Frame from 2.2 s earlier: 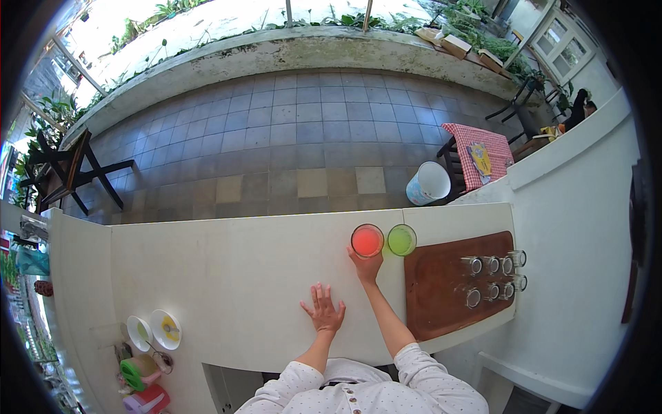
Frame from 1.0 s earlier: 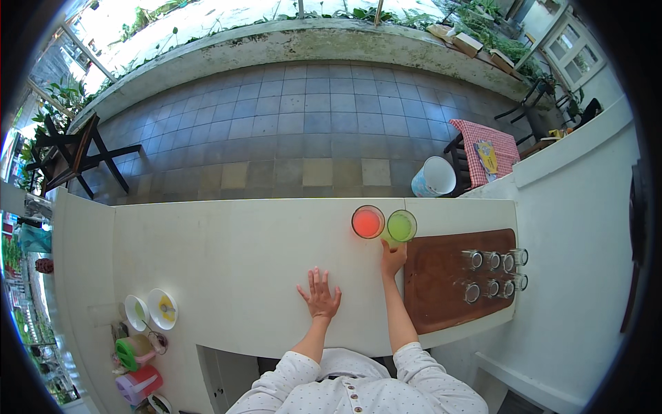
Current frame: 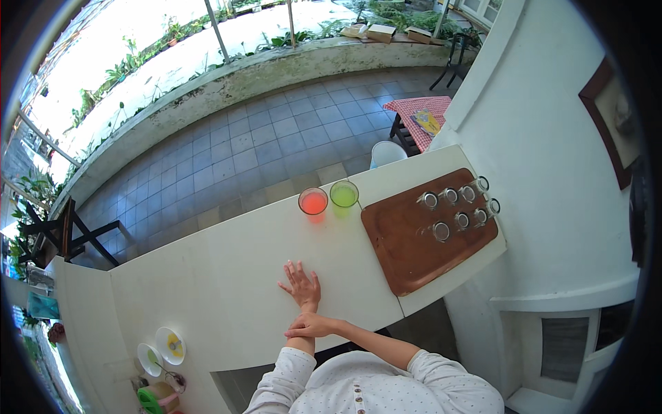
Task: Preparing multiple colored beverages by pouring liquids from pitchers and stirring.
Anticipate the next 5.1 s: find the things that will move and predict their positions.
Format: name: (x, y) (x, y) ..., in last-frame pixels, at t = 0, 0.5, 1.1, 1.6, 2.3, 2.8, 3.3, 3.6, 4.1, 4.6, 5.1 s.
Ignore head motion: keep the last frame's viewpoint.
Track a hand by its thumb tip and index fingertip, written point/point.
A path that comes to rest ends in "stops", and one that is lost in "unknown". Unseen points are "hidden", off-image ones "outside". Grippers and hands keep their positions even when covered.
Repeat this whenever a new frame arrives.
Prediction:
clear empty drinking glass: (439, 232) (439, 232) (439, 232) (449, 250) (360, 380) outside outside outside outside stops
left hand: (313, 273)/(300, 262) (306, 273)/(295, 263) (379, 277)/(374, 274) (364, 357)/(361, 354) outside outside outside outside outside outside outside
right hand: (288, 335)/(291, 338) (342, 334)/(336, 327) (434, 246)/(434, 222) (445, 253)/(451, 232) (369, 368)/(359, 378) outside outside outside outside outside outside

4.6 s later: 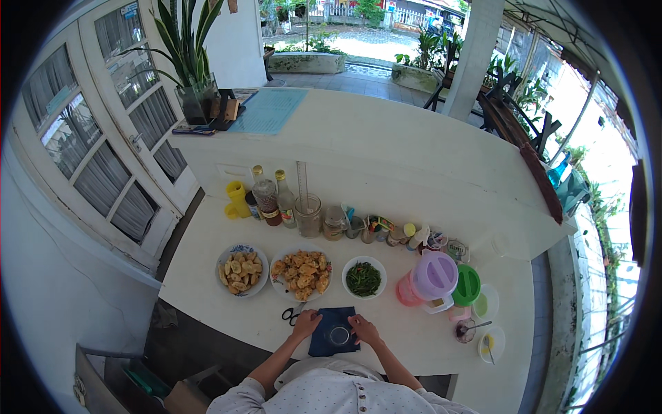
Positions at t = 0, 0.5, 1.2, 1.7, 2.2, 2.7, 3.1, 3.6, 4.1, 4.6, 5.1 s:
clear empty drinking glass: (338, 335) (336, 333) (339, 343) (355, 337) (338, 319) (346, 318) (340, 319) (339, 326) (342, 331) (338, 328) (340, 326)
left hand: (322, 316)/(317, 312) (326, 314)/(321, 313) (331, 314)/(326, 320) (328, 316)/(331, 317) (312, 305)/(332, 315) (313, 305)/(331, 316) (311, 306)/(332, 316) (310, 307)/(332, 316) (310, 307)/(331, 315) (307, 304)/(328, 313) (301, 309)/(332, 320)
right hand: (349, 319)/(350, 323) (326, 339)/(334, 318) (336, 357)/(339, 334) (355, 352)/(360, 329) (337, 327)/(348, 309) (346, 323)/(355, 310) (339, 331)/(347, 313) (341, 339)/(346, 318) (349, 343)/(342, 323) (338, 339)/(331, 318) (340, 337)/(339, 315)

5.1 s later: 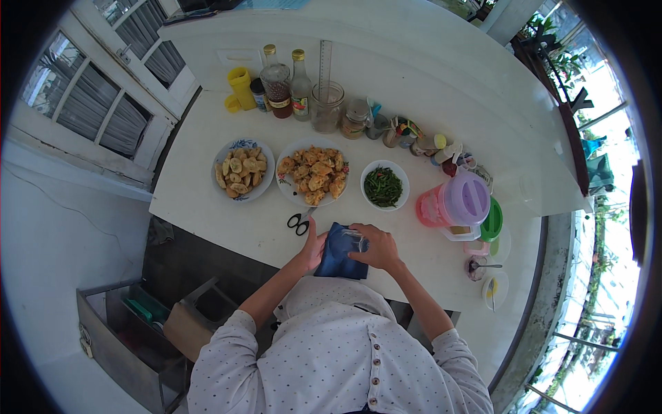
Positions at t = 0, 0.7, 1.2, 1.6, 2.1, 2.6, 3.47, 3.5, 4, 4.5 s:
clear empty drinking glass: (352, 240) (364, 250) (362, 255) (362, 242) (372, 249) (354, 265) (362, 244) (361, 245) (356, 241) (354, 260)
left hand: (309, 217)/(341, 232) (315, 217)/(348, 233) (314, 210)/(350, 230) (319, 212)/(350, 229) (327, 215)/(346, 226) (313, 225)/(341, 237) (306, 225)/(336, 236) stops
right hand: (352, 254)/(353, 228) (366, 251)/(372, 236) (363, 266)/(360, 251) (371, 239)/(375, 235) (381, 253)/(385, 244) (354, 273)/(354, 257) (369, 247)/(373, 233) (366, 250)/(370, 234) (354, 245)/(360, 230) (354, 262)/(358, 247)

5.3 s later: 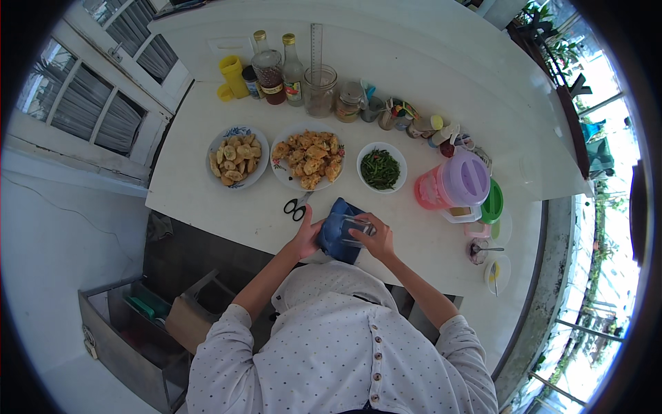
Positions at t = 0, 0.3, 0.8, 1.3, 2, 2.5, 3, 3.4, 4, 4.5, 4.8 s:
clear empty drinking glass: (357, 231) (355, 230) (354, 231) (353, 223) (339, 236) (323, 232) (340, 240) (332, 237) (336, 234) (336, 230) (339, 227)
left hand: (306, 203)/(339, 219) (306, 204)/(338, 218) (305, 207)/(334, 219) (303, 213)/(325, 220) (347, 250)/(324, 207) (340, 248)/(309, 208) (332, 222)/(315, 214) (325, 221)/(313, 215) (325, 216)/(319, 229) (326, 219)/(321, 228) (331, 220)/(324, 225)
right hand: (352, 231)/(359, 217) (363, 221)/(364, 219) (353, 240)/(357, 222) (349, 231)/(355, 215) (360, 239)/(371, 216) (333, 261)/(343, 235) (335, 261)/(353, 227) (330, 256)/(343, 226) (334, 252)/(340, 223) (340, 248)/(339, 218) (343, 245)/(342, 213)

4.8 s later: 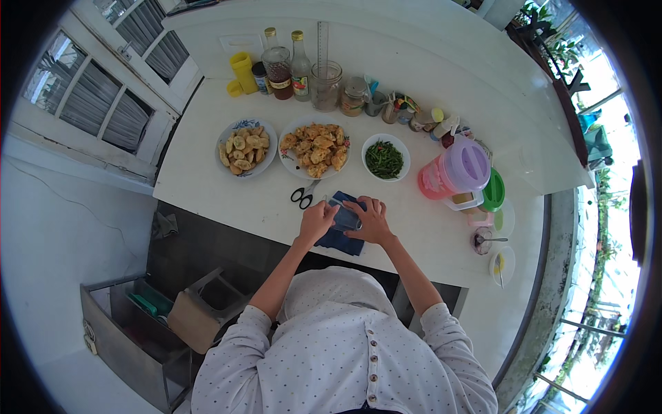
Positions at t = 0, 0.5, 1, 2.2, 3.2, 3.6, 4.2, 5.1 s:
clear empty drinking glass: (345, 215) (341, 212) (338, 224) (329, 204) (353, 225) (406, 245) (435, 249) (428, 242)
metal syrup spoon: (493, 240) (493, 240) (493, 240) (493, 240) (493, 240) (493, 240) (493, 240) (469, 248)
left hand: (337, 208)/(330, 213) (333, 202)/(329, 211) (333, 201)/(326, 211) (348, 206)/(335, 210) (357, 244)/(346, 208) (405, 265)/(404, 227) (441, 240)/(434, 240) (424, 229)/(430, 227)
right hand: (349, 234)/(348, 202) (345, 231)/(352, 200) (339, 243)/(352, 212) (358, 232)/(369, 212) (381, 246)/(382, 254) (419, 257)/(424, 252) (487, 249)/(489, 245) (463, 248)/(458, 243)

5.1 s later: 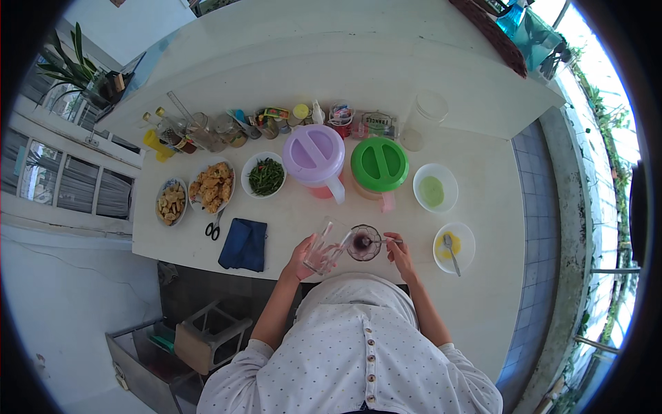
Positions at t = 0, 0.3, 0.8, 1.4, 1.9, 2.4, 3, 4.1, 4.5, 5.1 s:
clear empty drinking glass: (326, 245) (321, 245) (311, 237) (312, 233) (300, 239) (302, 240) (291, 222) (309, 240) stops
left hand: (311, 234)/(330, 228) (306, 232)/(322, 224) (278, 230)/(307, 224) (280, 239)/(307, 226) (266, 234)/(301, 229) (266, 234)/(292, 223) (266, 233)/(295, 221) (283, 230)/(311, 221) stops
right hand: (388, 240)/(384, 235) (386, 240)/(379, 239) (394, 241)/(383, 242) (391, 247)/(381, 247) (392, 245)/(382, 245) (395, 242)/(386, 243) (397, 242)/(387, 244) (392, 250)/(385, 250) (395, 241)/(387, 243) (395, 235)/(389, 238)

